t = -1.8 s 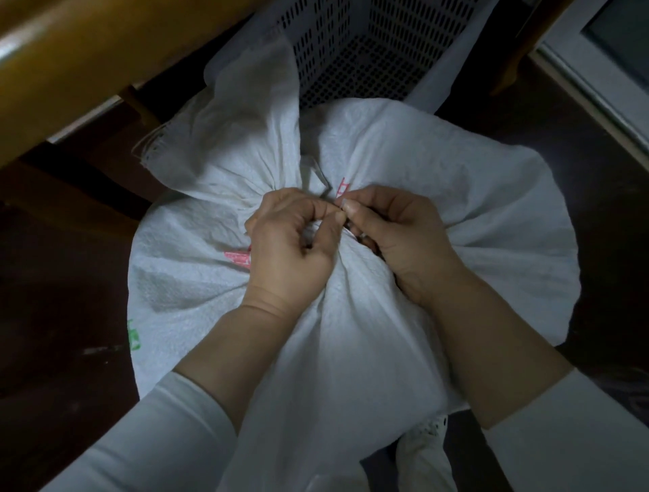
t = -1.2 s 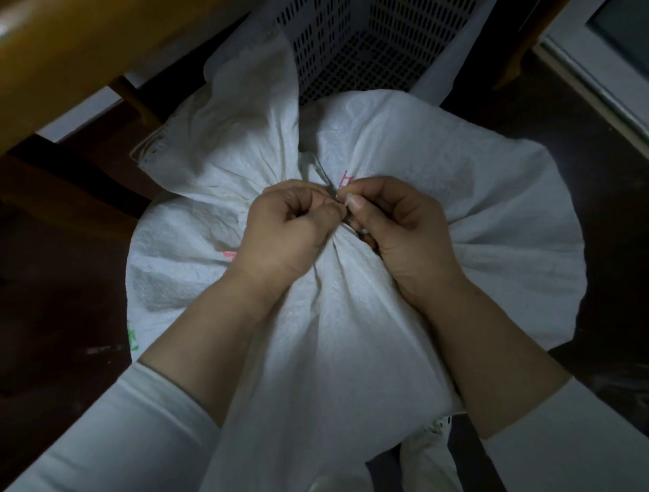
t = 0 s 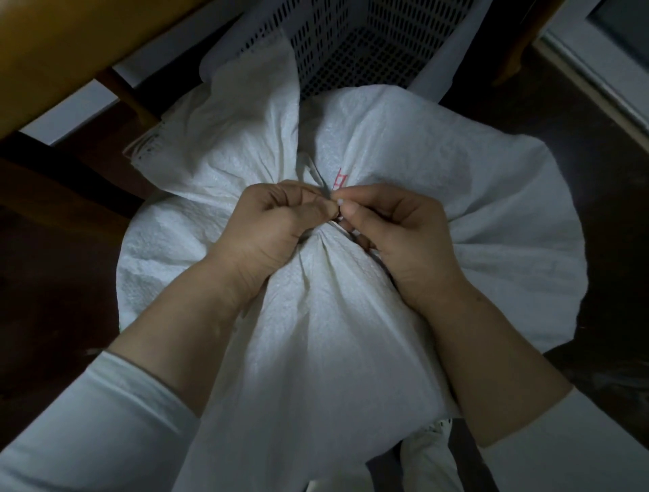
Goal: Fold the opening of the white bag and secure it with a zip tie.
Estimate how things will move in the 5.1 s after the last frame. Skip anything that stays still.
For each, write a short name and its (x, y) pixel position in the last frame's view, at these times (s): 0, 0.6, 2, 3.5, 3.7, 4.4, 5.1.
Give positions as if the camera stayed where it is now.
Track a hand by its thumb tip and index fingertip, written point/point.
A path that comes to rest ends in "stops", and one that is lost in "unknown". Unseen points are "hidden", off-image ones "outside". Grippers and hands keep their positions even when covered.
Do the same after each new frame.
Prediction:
white woven bag: (347, 266) (348, 268) (349, 271) (354, 272) (353, 269) (336, 302) (342, 346)
white zip tie: (338, 213) (338, 224) (327, 223) (349, 216) (343, 208) (332, 256) (315, 293)
left hand: (332, 209)/(338, 212) (338, 209)/(338, 214) (330, 236)/(318, 224) (361, 218)/(351, 201) (348, 212)/(333, 217) (341, 258)/(338, 237) (346, 285)/(340, 286)
right hand: (344, 203)/(334, 193) (343, 209)/(336, 204) (339, 214)/(331, 211) (357, 204)/(363, 185) (363, 188)/(376, 175) (335, 237)/(357, 246) (341, 316)/(329, 347)

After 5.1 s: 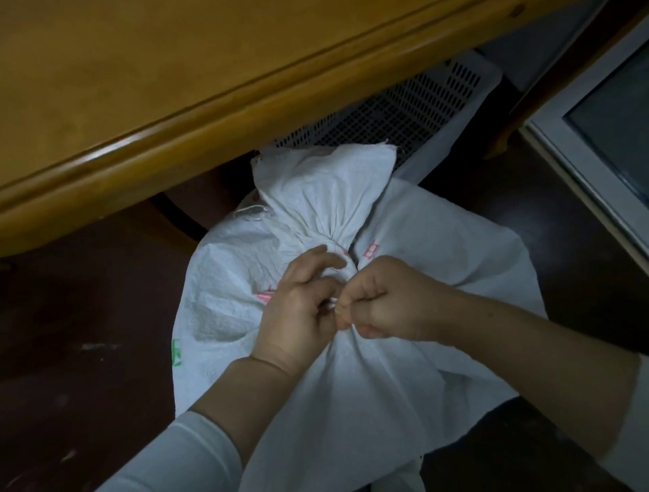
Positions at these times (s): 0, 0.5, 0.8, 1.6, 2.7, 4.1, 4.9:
white woven bag: (350, 340) (351, 320) (347, 307) (346, 302) (351, 298) stops
white zip tie: (334, 303) (325, 284) (329, 253) (336, 258) hidden hidden hidden
left hand: (355, 301)/(349, 302) (342, 271)/(343, 273) (333, 256)/(334, 247) (333, 253)/(325, 247) (316, 242)/(315, 211) outside outside
right hand: (350, 321)/(344, 337) (335, 287)/(337, 300) (338, 261)/(329, 265) (333, 274)/(349, 270) (381, 233)/(387, 198) outside outside

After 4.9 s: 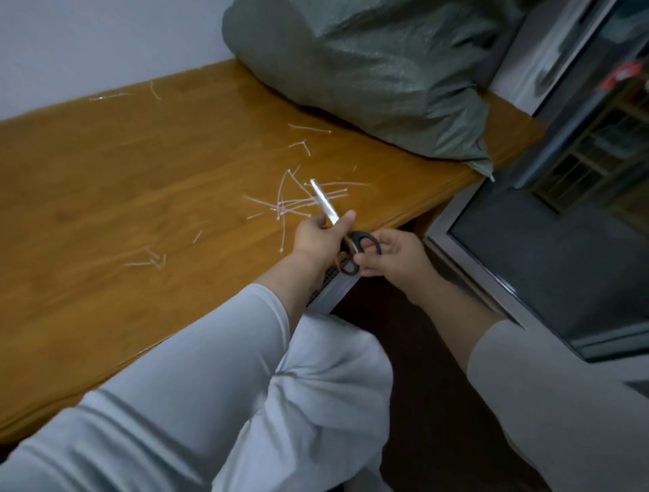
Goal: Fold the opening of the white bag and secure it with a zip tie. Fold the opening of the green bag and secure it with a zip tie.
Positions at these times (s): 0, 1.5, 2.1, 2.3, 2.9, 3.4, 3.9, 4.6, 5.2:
black-handled scissors: (343, 233) (263, 428) (246, 416) (250, 418) (220, 317) (190, 263) (198, 264) hidden hidden
left hand: (353, 210)/(338, 221) (245, 376)/(241, 384) (236, 375)/(239, 387) (224, 378)/(229, 391) (165, 306)/(153, 274) (144, 296)/(143, 296) (169, 274)/(168, 274) outside outside
right hand: (356, 260)/(359, 248) (267, 412)/(278, 455) (247, 421)/(261, 435) (252, 425)/(266, 437) (238, 328)/(251, 339) (225, 269)/(235, 265) (259, 241)/(265, 248) outside outside

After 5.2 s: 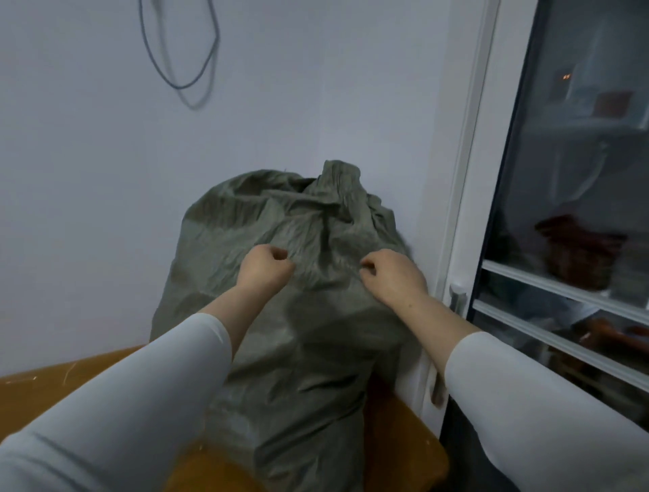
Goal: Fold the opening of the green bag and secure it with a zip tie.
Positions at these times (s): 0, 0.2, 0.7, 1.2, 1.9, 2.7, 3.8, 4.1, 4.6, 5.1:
green woven bag: (289, 314) (289, 314) (306, 281) (306, 284) (304, 291) (295, 288) (286, 271) (317, 268) (394, 382) outside
left hand: (289, 260)/(285, 250) (292, 225)/(280, 209) (305, 209)/(266, 166) (296, 225)/(249, 195) (282, 247)/(264, 234) (269, 243)/(218, 208) (185, 191)/(186, 193) (190, 147)/(189, 150) (163, 160)/(125, 179) unknown
right hand: (362, 264)/(359, 265) (356, 241)/(364, 221) (348, 247)/(370, 203) (345, 232)/(378, 204) (358, 212)/(361, 217) (336, 204)/(358, 211) (347, 178)/(358, 178) (409, 142)/(421, 140) (632, 138)/(638, 134) unknown

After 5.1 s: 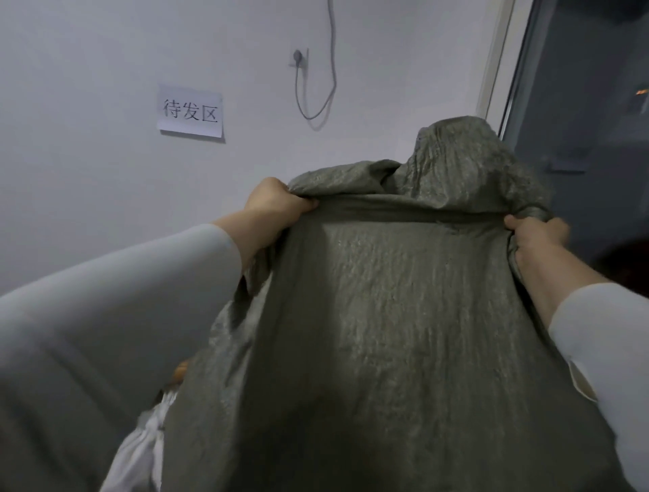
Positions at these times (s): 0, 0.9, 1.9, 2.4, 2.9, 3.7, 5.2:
green woven bag: (396, 335) outside outside (348, 484) (361, 467) (385, 443) (391, 436)
left hand: (320, 199)/(299, 206) outside outside (332, 454)/(293, 433) (367, 408)/(360, 389) (403, 395)/(387, 393) (375, 370)/(374, 367)
right hand: (507, 215)/(538, 216) (427, 412)/(436, 398) (342, 425)/(333, 421) (357, 420)/(347, 415) (366, 402)/(360, 392) (410, 364)/(397, 366) (408, 348)/(404, 343)

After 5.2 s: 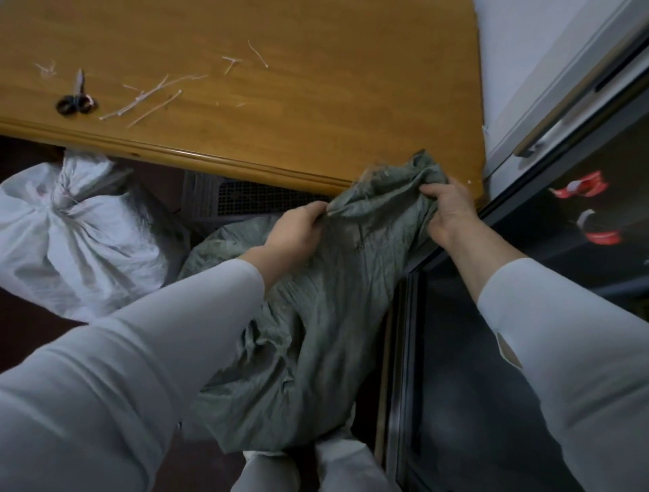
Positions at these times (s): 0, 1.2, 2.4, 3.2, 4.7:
green woven bag: (309, 320) (303, 310) (298, 314) (288, 304) (288, 303)
left hand: (324, 217)/(331, 209) (323, 235)/(309, 219) (288, 245)/(291, 230) (302, 200)/(313, 202) (258, 235)/(270, 231)
right hand: (418, 189)/(419, 173) (370, 238)/(371, 219) (376, 230)/(381, 216) (313, 245)/(295, 215) (332, 230)/(340, 222)

